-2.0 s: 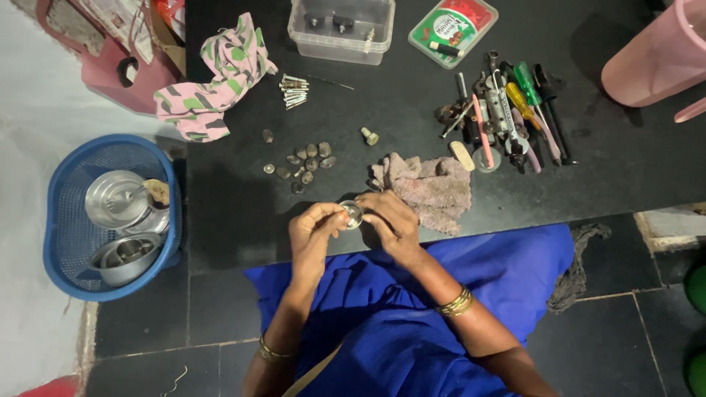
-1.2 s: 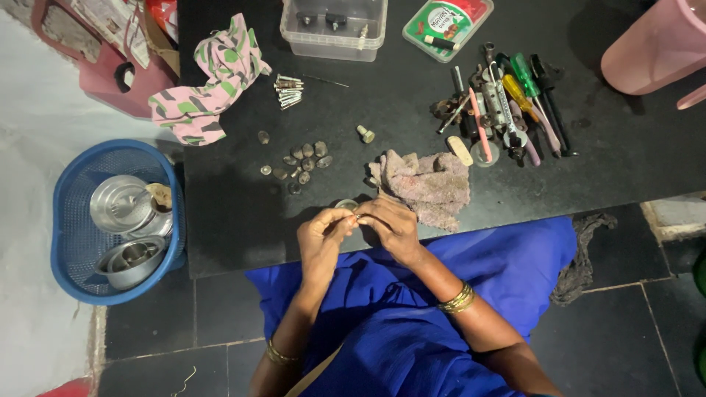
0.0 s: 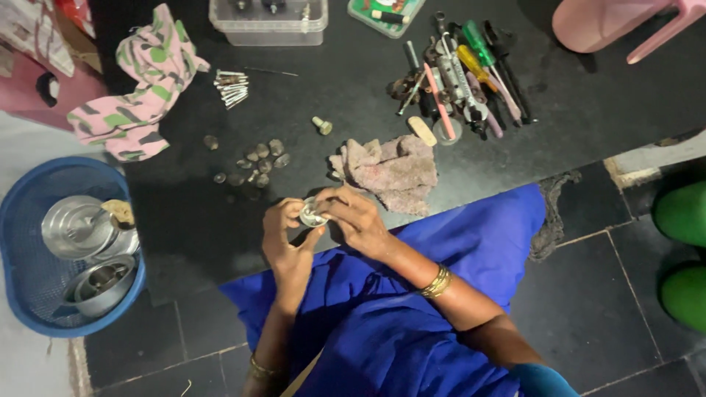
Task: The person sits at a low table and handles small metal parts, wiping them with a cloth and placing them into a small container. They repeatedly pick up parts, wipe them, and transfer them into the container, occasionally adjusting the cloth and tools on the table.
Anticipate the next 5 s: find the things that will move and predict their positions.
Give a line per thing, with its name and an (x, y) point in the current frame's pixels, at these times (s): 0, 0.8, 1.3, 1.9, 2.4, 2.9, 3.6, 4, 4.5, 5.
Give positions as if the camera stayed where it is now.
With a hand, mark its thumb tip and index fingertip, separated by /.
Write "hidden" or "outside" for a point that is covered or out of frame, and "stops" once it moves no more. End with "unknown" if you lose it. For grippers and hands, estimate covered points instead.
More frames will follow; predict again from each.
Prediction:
round metal cap piece: (219, 178) hidden hidden hidden hidden hidden hidden (318, 217) (317, 213) (313, 212)
left hand: (323, 226)/(303, 208) (230, 206)/(227, 177) (236, 195)/(237, 190) (319, 221)/(327, 208) (254, 213)/(257, 206) (234, 221)/(233, 203) (272, 209)/(267, 198) (311, 221)/(321, 211) (310, 218)/(318, 209) (314, 220)/(311, 204)
right hand: (328, 214)/(322, 210) (326, 217)/(322, 203) (344, 203)/(331, 195) (338, 204)/(332, 197) stops

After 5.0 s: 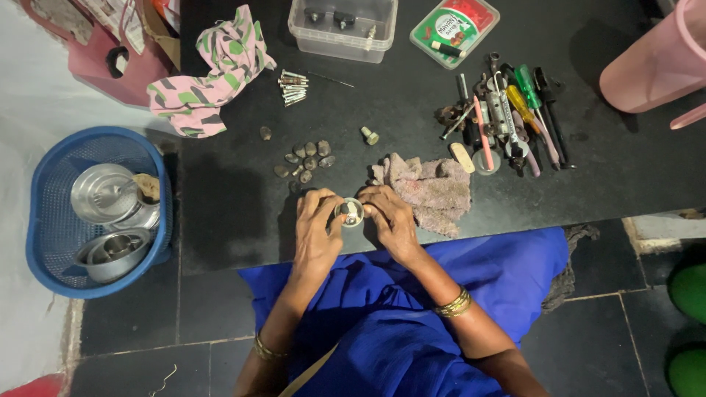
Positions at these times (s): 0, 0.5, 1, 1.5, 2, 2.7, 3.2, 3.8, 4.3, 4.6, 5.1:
left hand: (342, 218)/(342, 201) (351, 213)/(352, 202) (315, 198)/(313, 194) (289, 182)/(290, 173) (293, 171)/(296, 165) (344, 214)/(352, 205) (344, 217)/(345, 209) (345, 219)/(347, 209) (321, 204)/(322, 201) (269, 190)/(271, 186) (304, 185)/(301, 175)
right hand: (368, 208)/(361, 200) (368, 206)/(361, 200) (369, 208)/(362, 201) (369, 207)/(364, 202) (369, 207)/(362, 202) (368, 207)/(362, 200) (368, 207)/(364, 201) (369, 208)/(364, 204) (368, 206)/(363, 200) (370, 211)/(359, 202) (380, 219)/(367, 216)

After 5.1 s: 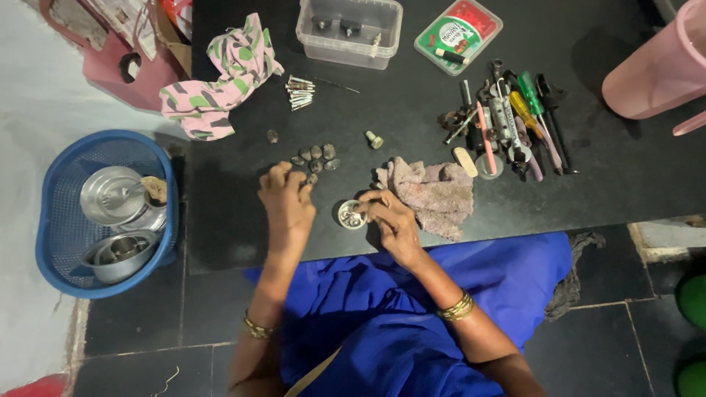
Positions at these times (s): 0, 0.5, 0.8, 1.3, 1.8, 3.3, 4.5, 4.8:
grey oval metal cap: (312, 179) (311, 175) (346, 207) hidden hidden hidden hidden hidden
left hand: (308, 187)/(305, 177) (316, 188)/(320, 180) (344, 213)/(348, 203) (353, 215)/(360, 205) (345, 221)/(357, 206) (321, 215)/(338, 204) (281, 188)/(285, 167) (275, 197)/(286, 179)
right hand: (383, 221)/(369, 217) (373, 210)/(365, 201) stops

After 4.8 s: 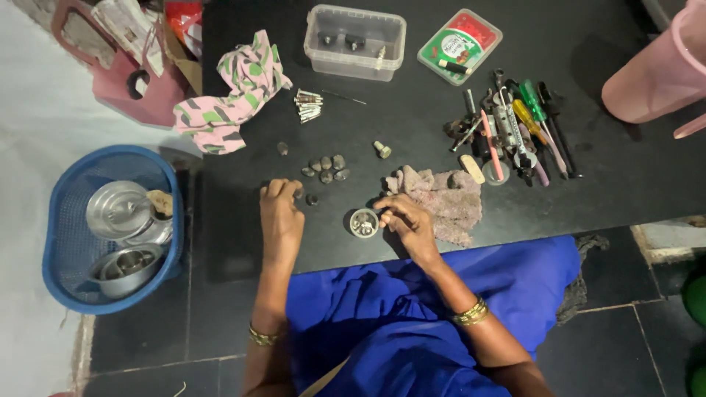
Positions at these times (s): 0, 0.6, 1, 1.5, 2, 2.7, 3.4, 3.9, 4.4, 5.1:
grey oval metal cap: (308, 171) hidden hidden hidden (366, 215) (362, 221) hidden hidden hidden hidden
black metal cap: (312, 200) (312, 200) (312, 200) (312, 200) (312, 200) (312, 200) (312, 200) (312, 200) (310, 199) (351, 218)
left hand: (289, 205)/(300, 187) (322, 188)/(330, 168) (300, 186)/(306, 167) (328, 193)/(330, 183) (359, 221)/(359, 211) (350, 222)/(360, 217) (324, 209)/(327, 205) (278, 200)/(282, 192) (308, 209)/(312, 189) (354, 223)/(355, 204)
right hand: (386, 217)/(378, 209) (381, 219)/(376, 214) (381, 219)/(375, 212) (383, 213)/(375, 208) (370, 220)/(367, 212) (367, 221)/(367, 211) (385, 233)/(365, 220) (384, 218)/(377, 211) (389, 211)/(384, 201) (396, 213)/(385, 201)

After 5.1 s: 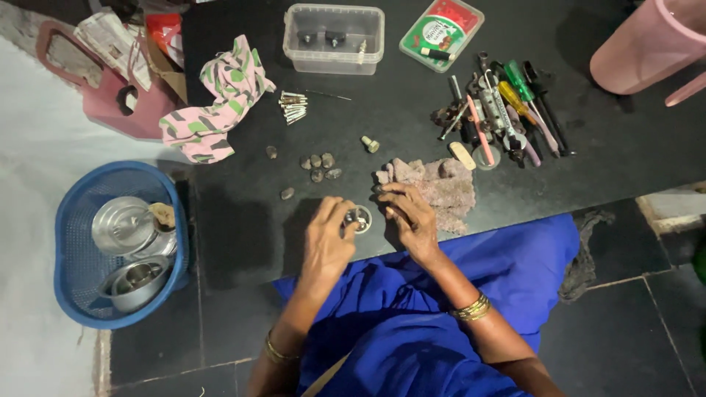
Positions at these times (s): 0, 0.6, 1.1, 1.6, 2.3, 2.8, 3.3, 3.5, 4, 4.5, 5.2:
grey oval metal cap: (316, 161) (316, 161) (316, 161) (316, 161) (316, 161) (313, 158) (346, 196) (362, 214) (360, 217) hidden hidden
left hand: (352, 222)/(351, 204) (356, 222)/(360, 207) (352, 218)/(359, 212) (352, 220)/(362, 212) (297, 186)/(300, 179) (316, 161)/(319, 154) (348, 205)/(351, 187) (357, 222)/(365, 203) (358, 223)/(363, 207) (352, 219)/(360, 206) (346, 221)/(355, 205)
right hand: (394, 209)/(382, 198) (389, 210)/(383, 201) (388, 210)/(382, 203) (388, 211)/(381, 198) (385, 214)/(380, 204) (387, 215)/(380, 207) (387, 214)/(380, 207) (386, 213)/(379, 206) (386, 214)/(380, 206) (386, 213)/(378, 206) (390, 223)/(367, 213)

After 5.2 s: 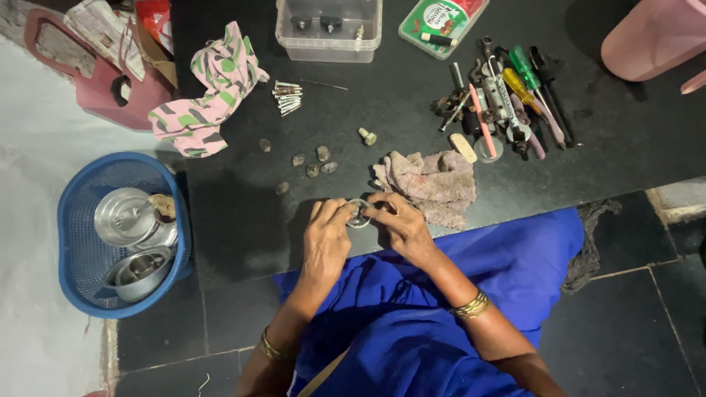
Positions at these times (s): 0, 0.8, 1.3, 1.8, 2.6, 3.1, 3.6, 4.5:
small round clear container: (357, 213) (358, 216) (360, 217) (355, 216) (347, 215) (347, 215) (347, 215) (339, 214)
left hand: (344, 219)/(353, 203) (352, 219)/(353, 202) (368, 231)/(360, 198) (374, 223)/(364, 198) (435, 263)/(430, 251) (438, 264)/(431, 251) (392, 253)/(387, 250) (348, 232)/(327, 204)
right hand: (390, 221)/(366, 210) (383, 213)/(378, 201) (394, 207)/(386, 195) (438, 198)/(429, 173) (439, 290)/(406, 281) (442, 306)/(422, 308) (489, 187)/(488, 172) (479, 162)/(495, 145)

